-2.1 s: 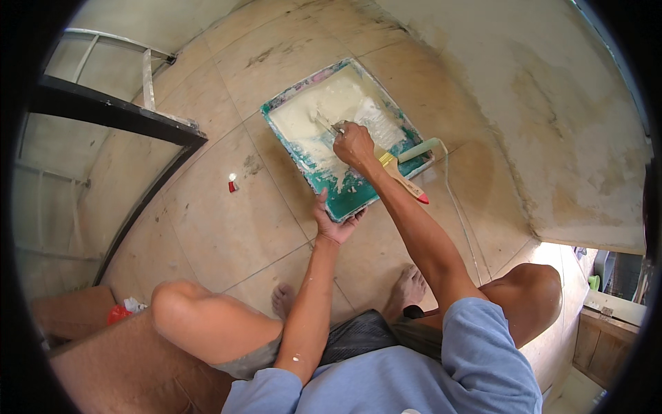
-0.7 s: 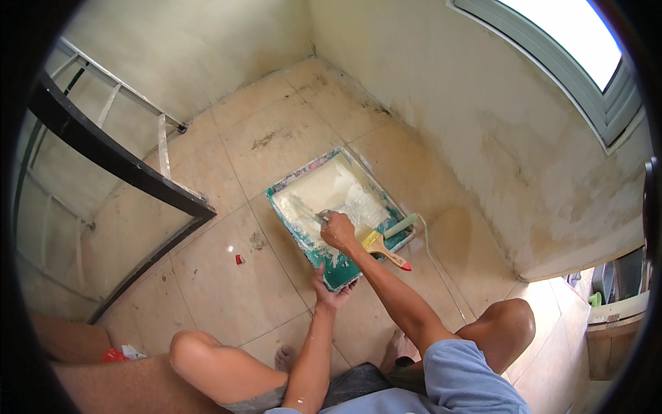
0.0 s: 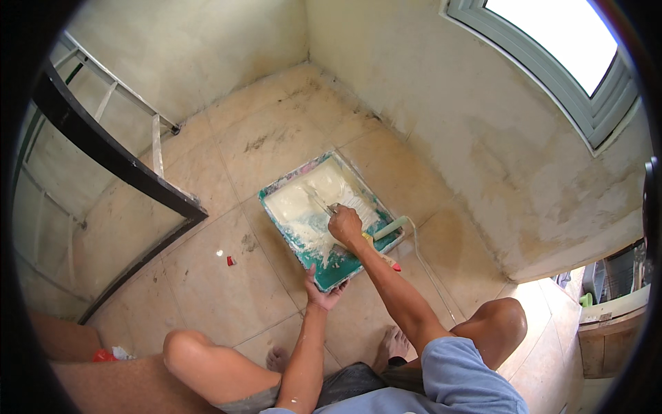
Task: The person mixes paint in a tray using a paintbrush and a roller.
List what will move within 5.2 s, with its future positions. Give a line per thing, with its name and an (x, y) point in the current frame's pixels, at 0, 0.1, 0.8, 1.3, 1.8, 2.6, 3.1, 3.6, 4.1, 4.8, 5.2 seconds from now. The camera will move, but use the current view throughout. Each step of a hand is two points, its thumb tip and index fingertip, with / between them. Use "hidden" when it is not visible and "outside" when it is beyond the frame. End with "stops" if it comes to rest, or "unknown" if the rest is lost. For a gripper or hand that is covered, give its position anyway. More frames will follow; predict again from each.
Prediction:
small paint-covered brush: (324, 205) (328, 208) (332, 204) (353, 190) (342, 193) (326, 215) (315, 222) (314, 219) (320, 217) (304, 220) (305, 221)
right hand: (333, 217)/(329, 211) (334, 217)/(329, 211) (344, 209)/(340, 202) (357, 203)/(354, 195) (353, 200)/(350, 195) (336, 221)/(332, 214) (326, 224)/(321, 218) (323, 223)/(319, 217) (325, 224)/(321, 217) (317, 226)/(311, 220) (315, 224)/(309, 218)

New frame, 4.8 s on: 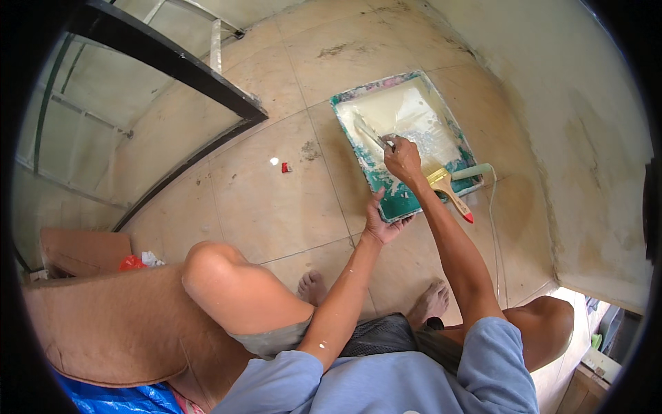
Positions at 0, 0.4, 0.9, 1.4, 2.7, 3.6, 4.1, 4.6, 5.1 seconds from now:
small paint-covered brush: (376, 139) (377, 140) (382, 136) (388, 132) (418, 128) (392, 132) (381, 139) stops
right hand: (390, 148)/(383, 140) (387, 145)/(382, 137) (390, 145)/(384, 138) (400, 142)/(395, 135) (430, 138)/(427, 128) (405, 143)/(400, 135) (392, 147)/(387, 138) stops

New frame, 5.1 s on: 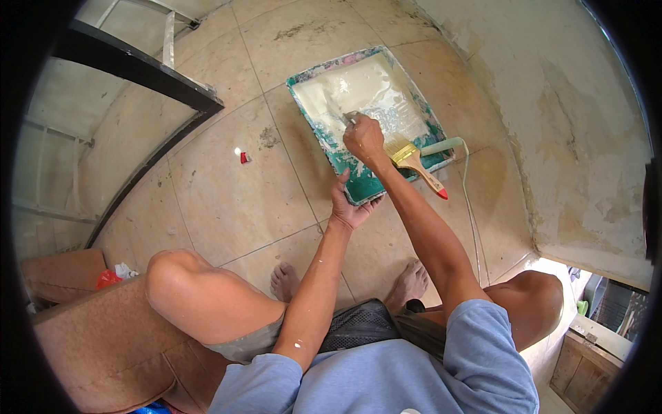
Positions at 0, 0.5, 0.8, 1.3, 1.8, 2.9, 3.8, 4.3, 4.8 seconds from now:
small paint-covered brush: (342, 116) (346, 114) (352, 114) (350, 119) (368, 106) (395, 100) (380, 107) (363, 122) (392, 104)
right hand: (351, 125)/(346, 117) (355, 127)/(350, 119) (360, 123)/(356, 114) (362, 125)/(357, 118) (377, 118)/(373, 108) (397, 112)/(394, 101) (392, 119)/(388, 107) (368, 137)/(369, 132) (396, 119)/(394, 112)

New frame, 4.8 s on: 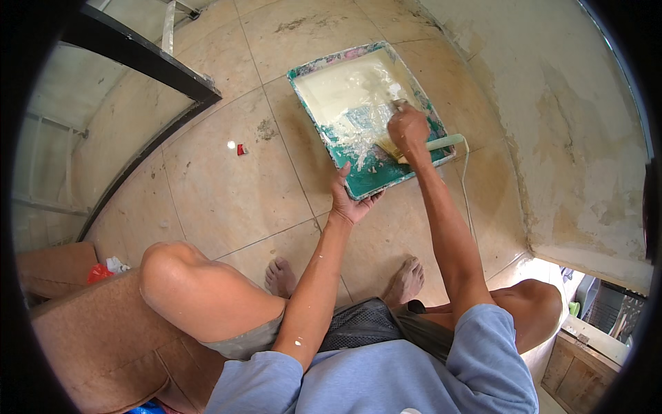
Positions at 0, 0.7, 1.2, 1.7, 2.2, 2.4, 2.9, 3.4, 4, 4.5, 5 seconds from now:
small paint-covered brush: (394, 99) (392, 91) (355, 105) (342, 111) (338, 113) (340, 111) (363, 99) (370, 105) (393, 99) (381, 100) (385, 105)
right hand: (398, 115)/(395, 108) (395, 105)/(391, 96) (369, 115)/(363, 106) (357, 119)/(351, 110) (353, 120)/(346, 112) (352, 119)/(347, 111) (372, 112)/(369, 104) (384, 113)/(380, 104) (398, 113)/(395, 104) (393, 111)/(388, 102) (391, 118)/(388, 111)

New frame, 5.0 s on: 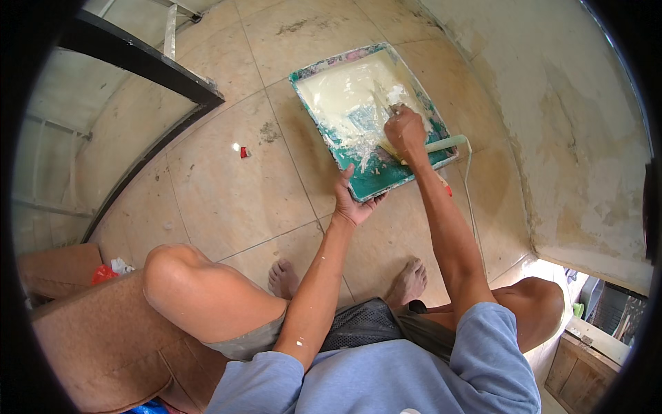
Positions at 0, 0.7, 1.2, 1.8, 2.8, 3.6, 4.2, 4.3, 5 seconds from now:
small paint-covered brush: (388, 106) (340, 120) (352, 106) (407, 90) (391, 95) (402, 93) (368, 102) (368, 106) (341, 109)
right hand: (394, 119)/(391, 112) (354, 134)/(353, 129) (359, 119)/(359, 118) (410, 105)/(409, 104) (397, 110)/(395, 100) (405, 106)/(403, 96) (381, 115)/(376, 106) (375, 116)/(368, 108) (353, 119)/(347, 111)

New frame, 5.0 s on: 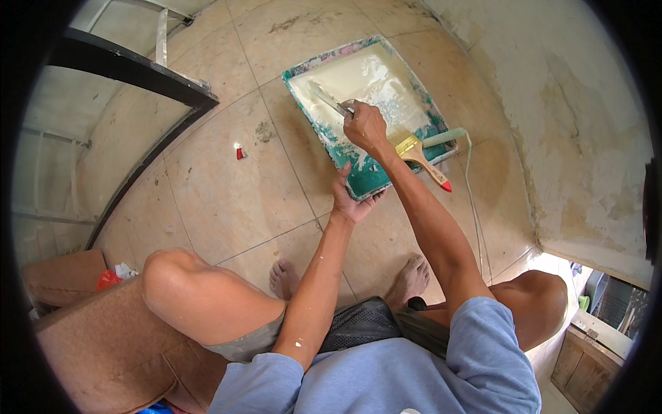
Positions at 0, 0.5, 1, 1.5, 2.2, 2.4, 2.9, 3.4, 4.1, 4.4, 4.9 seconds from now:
small paint-covered brush: (336, 106) (364, 92) (390, 89) (391, 97) (342, 119) (346, 112) (387, 95) (381, 98) (362, 95) (352, 97) (339, 108)
right hand: (349, 115)/(343, 107) (378, 106)/(373, 98) (400, 104)/(397, 94) (401, 109)/(401, 101) (356, 132)/(350, 123) (366, 124)/(361, 117) (398, 108)/(396, 99) (393, 107)/(389, 97) (369, 110)/(365, 104) (363, 110)/(359, 107) (352, 115)/(345, 108)

